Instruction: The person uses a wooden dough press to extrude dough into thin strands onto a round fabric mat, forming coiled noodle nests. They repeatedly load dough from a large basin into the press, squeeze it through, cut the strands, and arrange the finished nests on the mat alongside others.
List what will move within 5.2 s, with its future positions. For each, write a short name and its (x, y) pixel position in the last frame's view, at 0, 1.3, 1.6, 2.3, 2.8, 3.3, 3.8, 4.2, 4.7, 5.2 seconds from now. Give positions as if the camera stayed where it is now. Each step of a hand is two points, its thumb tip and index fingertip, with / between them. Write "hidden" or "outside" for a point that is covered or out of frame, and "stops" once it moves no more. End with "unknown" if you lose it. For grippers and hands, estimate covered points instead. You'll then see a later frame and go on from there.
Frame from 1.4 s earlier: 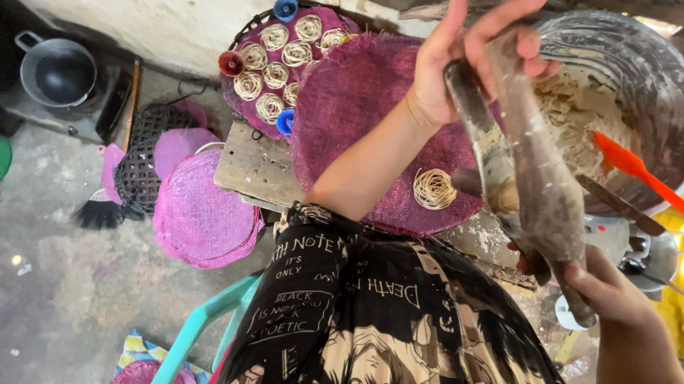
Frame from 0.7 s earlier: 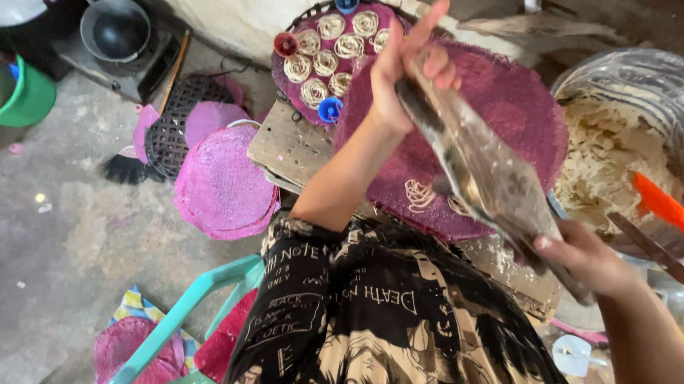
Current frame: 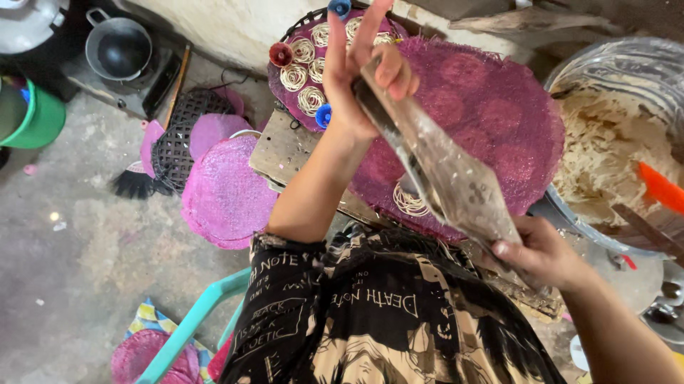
wooden dough press barrel with handles: (425, 183) (420, 141) (408, 162) (403, 171) (483, 121) (602, 162) (588, 145) (564, 68) (498, 25) (436, 47)
wooden dough press plunger with handles: (457, 179) (447, 124) (431, 147) (427, 160) (506, 87) outside outside outside (670, 68) (598, 76)
wooden-handled dough knife: (647, 231) (647, 231) (647, 231) (647, 231) (647, 231) (647, 231) (647, 231) (637, 246) outside (682, 185)
left hand: (333, 28)/(391, 4) outside (274, 14)/outside (293, 37)/(338, 8) (473, 128)/(463, 94) (555, 174)/(551, 161) (620, 173)/(661, 138) (626, 90)/(634, 65) (555, 45)/(559, 12) (498, 69)/(476, 43)
right hand: (502, 252)/(489, 243) (503, 169)/(500, 193) (489, 194)/(491, 212) (482, 205)/(475, 211) (544, 157)/(510, 187) (666, 168)/outside outside (609, 215)/(617, 209) outside (602, 143)/(597, 137)

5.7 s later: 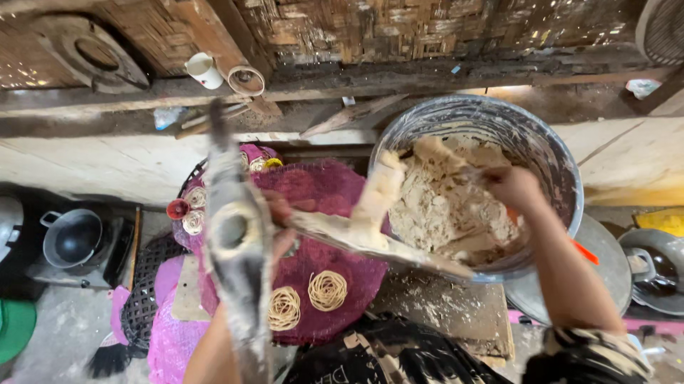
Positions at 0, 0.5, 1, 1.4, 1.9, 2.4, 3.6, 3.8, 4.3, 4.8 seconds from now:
wooden dough press barrel with handles: (235, 233) (420, 210) (423, 202) (428, 195) (410, 179) (400, 183) (419, 172) (411, 176) (404, 168) (421, 174)
wooden dough press plunger with handles: (366, 226) (451, 242) (431, 255) (416, 264) (422, 235) (427, 236) (461, 259) (442, 257) (438, 250) (427, 270)
wooden-handled dough knife: (470, 173) (526, 208) (539, 226) (525, 199) (519, 186) (522, 194) (465, 181) (474, 210) (480, 213) (491, 202)
left hand: (298, 225)/(285, 201) (420, 224)/(417, 196) (417, 212)/(413, 201) (417, 205)/(413, 193) (412, 194)/(405, 178) (408, 190)/(402, 175) (422, 176)/(410, 157) (415, 177)/(403, 160) (415, 177)/(402, 162) (416, 185)/(405, 163)
right hand: (483, 180)/(483, 174) (567, 219)/(551, 196) (519, 228)/(478, 206) (576, 208)/(581, 193) (566, 195)/(580, 182) (568, 217)/(569, 192) (489, 209)/(495, 195) (504, 230)/(511, 214) (499, 223)/(507, 215) (506, 227)/(511, 218)

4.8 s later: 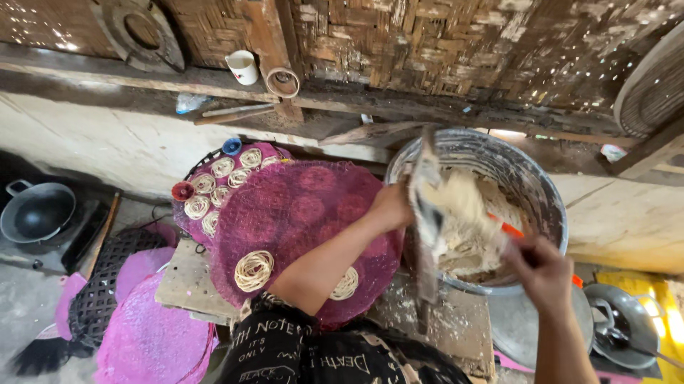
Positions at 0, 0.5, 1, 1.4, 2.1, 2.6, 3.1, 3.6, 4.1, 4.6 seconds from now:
wooden dough press barrel with handles: (426, 197) (376, 181) (335, 210) (359, 209) (370, 216) (383, 205) (392, 253) (392, 228) (389, 232) (380, 234)
wooden dough press plunger with handles: (421, 288) (410, 244) (427, 255) (427, 231) (442, 224) (412, 210) (454, 237) (422, 220) (422, 232) (414, 239)
wooden-handled dough knife: (489, 229) (514, 236) (506, 255) (499, 275) stops
left hand: (421, 206)/(412, 186) (402, 204)/(404, 188) (346, 218)/(371, 180) (357, 235)/(349, 221) (366, 238)/(367, 220) (391, 227)/(391, 194) (334, 193)/(374, 101) (320, 119)/(350, 124) (311, 122)/(337, 135) (311, 133)/(333, 151)
right hand: (502, 253)/(506, 246) (524, 257)/(535, 245) (468, 257)/(394, 257) (434, 258)/(404, 224) (413, 275)/(469, 198) (413, 275)/(431, 191) (513, 298)/(423, 281) (462, 265)/(435, 263) (472, 289)/(454, 274) (460, 300)/(453, 296)

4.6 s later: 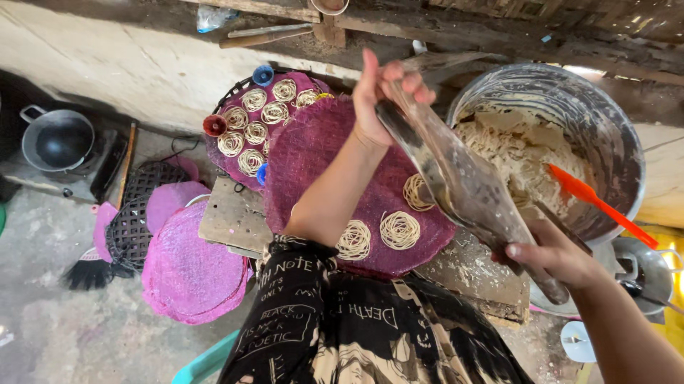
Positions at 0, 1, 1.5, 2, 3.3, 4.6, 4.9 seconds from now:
wooden dough press barrel with handles: (436, 179) (402, 175) (399, 177) (396, 190) (354, 171) (306, 151) (312, 143)
wooden dough press plunger with handles: (476, 187) (434, 168) (435, 175) (428, 193) (374, 155) (321, 133) (329, 127)
left hand: (366, 55)/(393, 79) (309, 56)/(346, 48) (294, 59)/(334, 48) (310, 81)/(347, 77) (216, 52)/(257, 20) (156, 45)/(192, 11) (158, 49)/(189, 14)
right hand: (515, 252)/(501, 245) (480, 210)/(466, 212) (478, 223)/(476, 224) (471, 239)/(463, 240) (426, 185)/(431, 201) (372, 150)/(379, 178) (379, 144)/(395, 167)

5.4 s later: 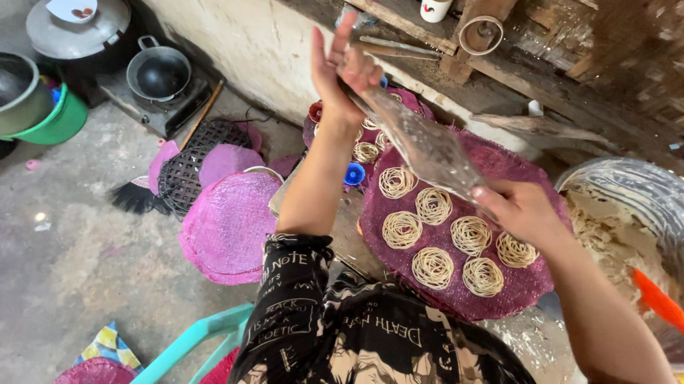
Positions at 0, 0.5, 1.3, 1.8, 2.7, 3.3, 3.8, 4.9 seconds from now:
wooden dough press barrel with handles: (411, 165) (420, 194) (368, 202) (327, 208) stops
wooden dough press plunger with handles: (436, 155) (439, 178) (372, 157) (299, 198) (301, 197) (301, 199) (299, 202) (297, 204)
left hand: (312, 32)/(352, 15) (341, 66)/(374, 64) (393, 169)/(382, 138) (336, 181)/(322, 152) (340, 184)/(325, 154) (341, 185)/(326, 155) stops
right hand: (478, 193)/(475, 196) (473, 212)/(474, 223) (442, 190)/(432, 187) (429, 196)/(418, 188) (429, 189)/(419, 179) (428, 183)/(417, 174) stops

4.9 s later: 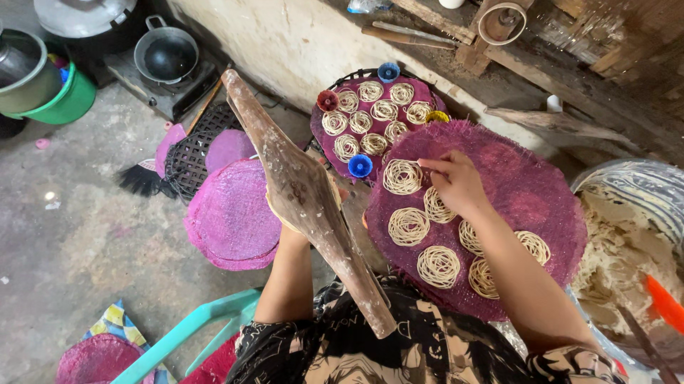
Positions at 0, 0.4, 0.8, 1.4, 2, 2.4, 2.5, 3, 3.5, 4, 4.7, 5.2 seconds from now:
wooden dough press barrel with handles: (331, 197) (332, 198) (447, 230) (653, 288) (591, 251) (614, 201) (593, 203) (480, 193) (451, 210) (492, 214) (612, 275) (601, 244)
wooden dough press plunger with handles: (301, 194) (302, 194) (417, 156) outside outside outside outside (549, 257) (524, 265) (533, 275) (550, 286) (544, 277)
wooden-handled dough knife: (641, 336) (641, 336) (641, 336) (641, 336) (641, 336) (624, 301) (620, 294) (605, 264) (565, 237) (607, 266) outside outside
left hand: (343, 181)/(328, 145) (342, 181)/(326, 143) (433, 188)/(424, 144) (586, 279)/(598, 274) (585, 269)/(643, 236) (670, 260)/outside (643, 252)/(670, 202) (523, 230)/(532, 196) (497, 237)/(501, 208) (524, 244)/(533, 221) (592, 267)/(609, 256) (587, 242)/(587, 229)
right hand: (436, 175)/(424, 164) (517, 224)/(515, 219) (631, 268)/(660, 250) outside outside (590, 299)/(619, 288) (591, 306)/(601, 305) (622, 298)/(621, 288) (572, 248)/(567, 235) (631, 296)/(624, 282) outside outside

